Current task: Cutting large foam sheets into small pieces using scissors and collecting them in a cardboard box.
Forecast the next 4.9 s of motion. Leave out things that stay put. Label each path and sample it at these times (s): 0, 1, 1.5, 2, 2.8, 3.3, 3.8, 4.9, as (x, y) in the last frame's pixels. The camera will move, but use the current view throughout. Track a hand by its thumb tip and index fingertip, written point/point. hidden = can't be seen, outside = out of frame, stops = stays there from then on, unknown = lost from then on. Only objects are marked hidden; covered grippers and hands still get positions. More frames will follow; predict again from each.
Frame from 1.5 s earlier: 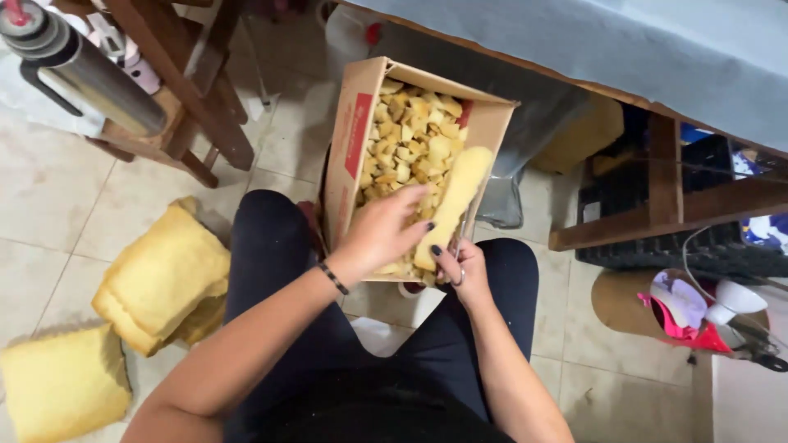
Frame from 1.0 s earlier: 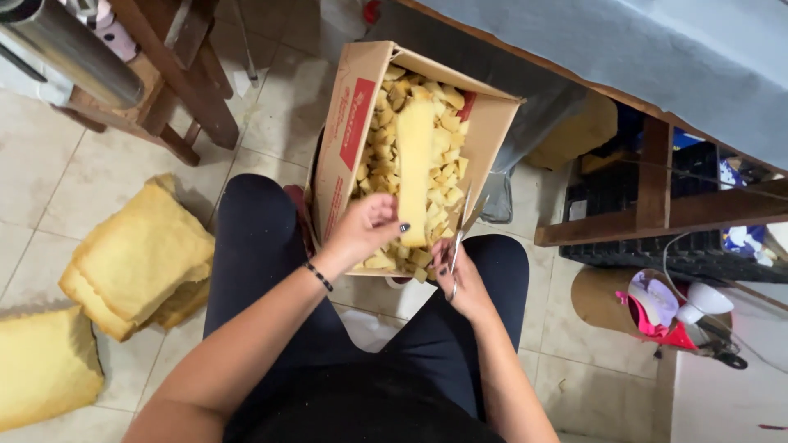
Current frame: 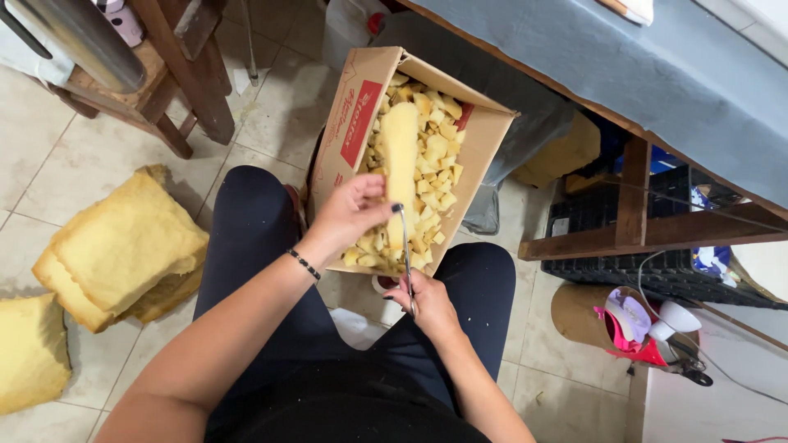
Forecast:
metal scissors: (406, 258) (404, 257) (404, 256) (404, 250) (408, 238) (409, 237) (401, 237) (466, 212)
yellow foam strip: (399, 172) (401, 191) (397, 210) (397, 213) (400, 228) (398, 245) (385, 244) (397, 231)
left hand: (404, 210)/(394, 180) (403, 209)/(394, 182) (395, 209)/(390, 193) (394, 209)/(388, 192) (393, 200)/(389, 187) (395, 207)/(395, 200) (420, 233)/(421, 214) (374, 247)/(395, 210)
right hand: (385, 293)/(404, 294) (381, 289)/(401, 290) (385, 295)/(395, 282) (380, 286)/(396, 289) (386, 278)/(396, 270) (392, 275)/(397, 269) (383, 271)/(394, 279) (427, 223)/(428, 218)

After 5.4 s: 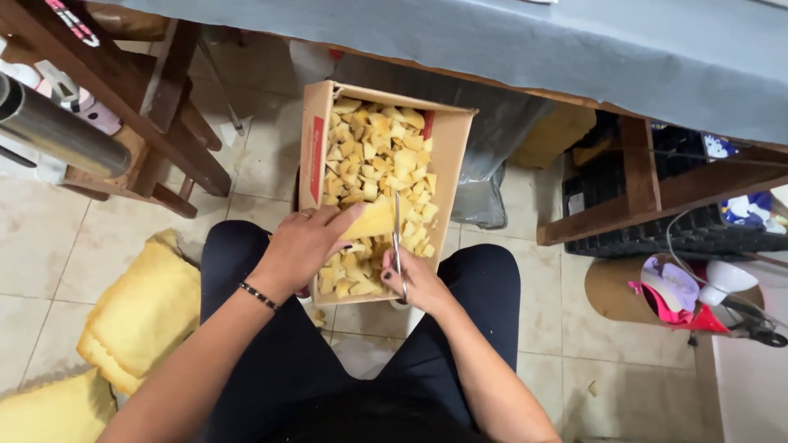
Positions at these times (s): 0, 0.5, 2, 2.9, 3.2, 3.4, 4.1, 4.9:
metal scissors: (398, 244) (391, 236) (391, 246) (384, 251) (387, 240) (384, 243) (388, 250) (382, 255)
yellow foam strip: (366, 220) (354, 208) (369, 214) (364, 206) (370, 209) (362, 211) (373, 215) (364, 208)
left hand: (351, 239)/(360, 203) (331, 230)/(339, 199) (353, 227)/(367, 204) (350, 216)/(361, 195) (357, 218)/(367, 201) (346, 224)/(354, 207) (365, 227)/(370, 211) (346, 220)/(355, 194)
right hand: (379, 270)/(382, 263) (382, 266)/(388, 272) (377, 272)/(380, 267) (373, 287)/(376, 279) (374, 268)/(382, 274) (373, 269)/(381, 276) (374, 273)/(378, 269) (376, 287)/(372, 284)

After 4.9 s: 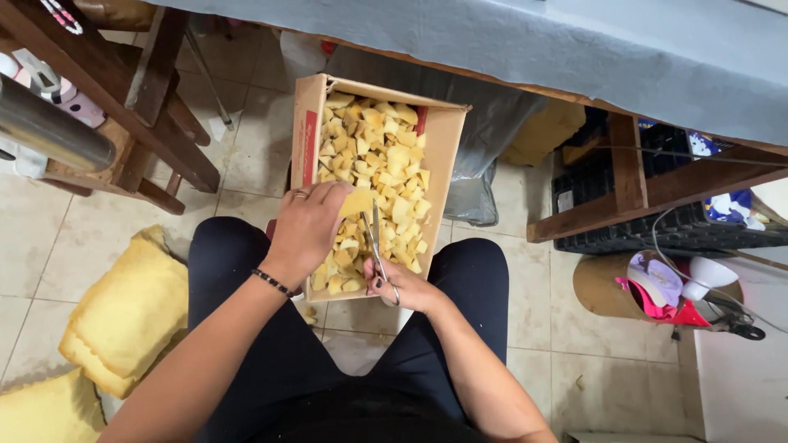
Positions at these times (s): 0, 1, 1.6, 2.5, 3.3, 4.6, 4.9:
metal scissors: (374, 249) (380, 215) (373, 208) (372, 220) (405, 199) (378, 245) (370, 244)
yellow foam strip: (356, 202) (346, 167) (346, 183) (350, 194) (364, 222) (343, 208) (336, 213)
left hand: (338, 214)/(346, 187) (341, 186)/(345, 152) (344, 199)/(345, 164) (347, 210)/(349, 181) (364, 237)/(350, 208) (359, 218)/(352, 202) (352, 216)/(335, 209)
right hand: (369, 280)/(364, 278) (377, 239)/(376, 250) (365, 240)/(371, 247) (363, 251)/(371, 257) (383, 234)/(381, 224) (368, 286)/(378, 286) (362, 281)/(368, 285)

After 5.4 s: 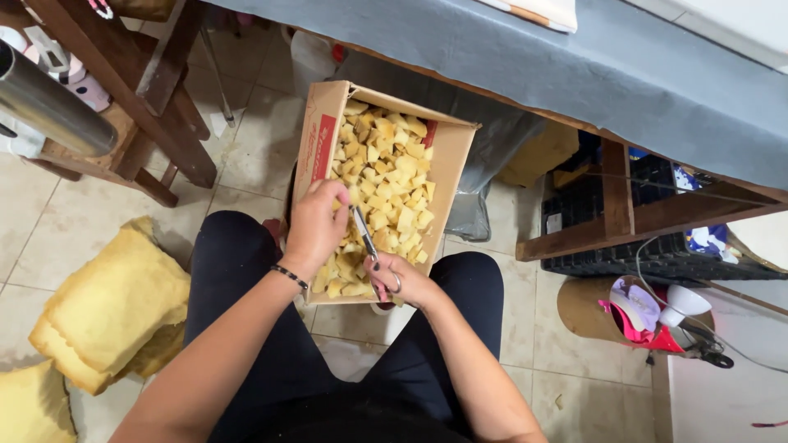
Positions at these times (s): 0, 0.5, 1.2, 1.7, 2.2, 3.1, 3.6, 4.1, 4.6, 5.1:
metal scissors: (368, 244) (370, 233) (393, 234) (380, 226) (376, 238) (480, 233) (435, 240) (428, 234) (402, 163) (432, 208)
cardboard box of foam pieces: (379, 192) (379, 192) (379, 192) (379, 192) (379, 192) (379, 192) (366, 189) (363, 178) (303, 161) (349, 194)
small yellow foam chunk: hidden hidden (370, 172) (367, 201) (364, 209) hidden hidden hidden hidden hidden
left hand: (345, 207)/(344, 202) (344, 207)/(334, 198) (370, 179)/(374, 168) (364, 212)/(371, 192) (363, 213)/(369, 204) (396, 263)/(413, 236) (378, 183)/(388, 164) (303, 179)/(273, 120) (224, 182)/(234, 167) (281, 218)/(275, 212)
right hand: (368, 263)/(372, 281) (365, 265)/(364, 274) (391, 257)/(374, 270) (370, 258)/(372, 264) (366, 266)/(373, 275) (452, 235)/(455, 238) (412, 250)/(422, 242) (411, 246)/(418, 229) (396, 190)/(399, 188) (419, 231)/(425, 216)

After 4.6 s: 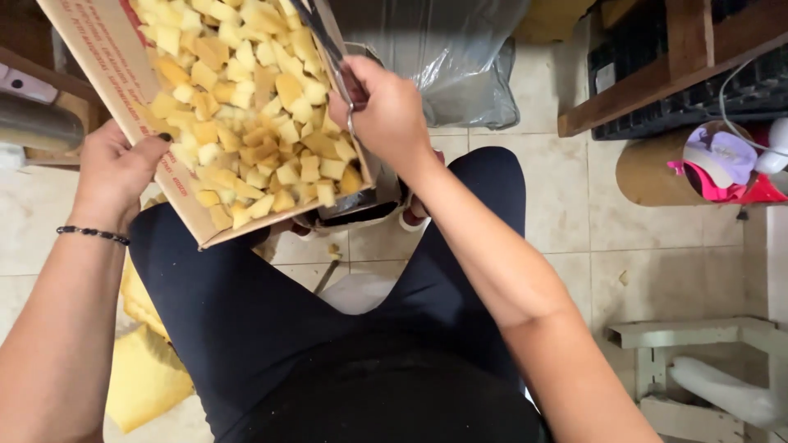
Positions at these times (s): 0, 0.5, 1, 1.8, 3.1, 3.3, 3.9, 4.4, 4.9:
metal scissors: (330, 59) (407, 105) (426, 136) (466, 139) (390, 121) (420, 149) (441, 178) (393, 201) (379, 198)
cardboard box of foam pieces: (228, 92) (305, 116) (327, 114) (328, 118) (259, 70) (254, 42) stops
large yellow foam sheet: (135, 295) (135, 295) (135, 295) (135, 295) (135, 295) (135, 295) (135, 295) (125, 288) outside
left hand: (162, 143)/(168, 122) (244, 163)/(240, 158) (275, 168)/(265, 152) (298, 257)/(269, 213) (277, 224)/(248, 191) (257, 248)/(236, 219) (249, 324)/(249, 336) (175, 294)/(181, 300) (56, 413)/(46, 353)
right hand: (335, 98)/(338, 94) (398, 138)/(401, 118) (421, 162)/(426, 150) (440, 168)/(451, 148) (370, 147)/(377, 124) (401, 167)/(406, 143) (444, 217)/(436, 202) (397, 238)/(398, 224) (377, 242)/(371, 217)

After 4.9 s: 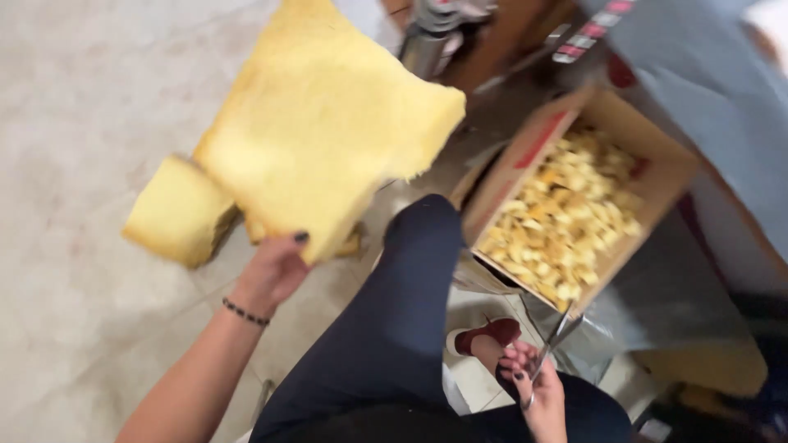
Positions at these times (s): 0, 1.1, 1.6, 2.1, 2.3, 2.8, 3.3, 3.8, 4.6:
metal scissors: (548, 347) (564, 323) (594, 351) (591, 398) (580, 393) (571, 385) (577, 391) (598, 393) (598, 394)
large yellow foam sheet: (323, 129) (534, 240) (585, 261) (561, 358) (562, 366) (615, 390) (575, 374) (602, 377) (568, 376)
left hand: (310, 237)/(319, 188) (499, 344)/(502, 317) (617, 345)/(721, 272) (610, 346)/(606, 322) (599, 347)/(589, 321) (625, 361)/(622, 343) (585, 351)/(572, 327) (608, 336)/(589, 318) (588, 336)/(577, 324)
right hand: (517, 368)/(517, 344) (531, 329)/(534, 335) (555, 371)/(586, 381) (548, 439)/(584, 392) (538, 428)/(573, 386) (540, 425)/(568, 406) (540, 431)/(578, 388) (563, 421)/(598, 406) (555, 424)/(599, 397)

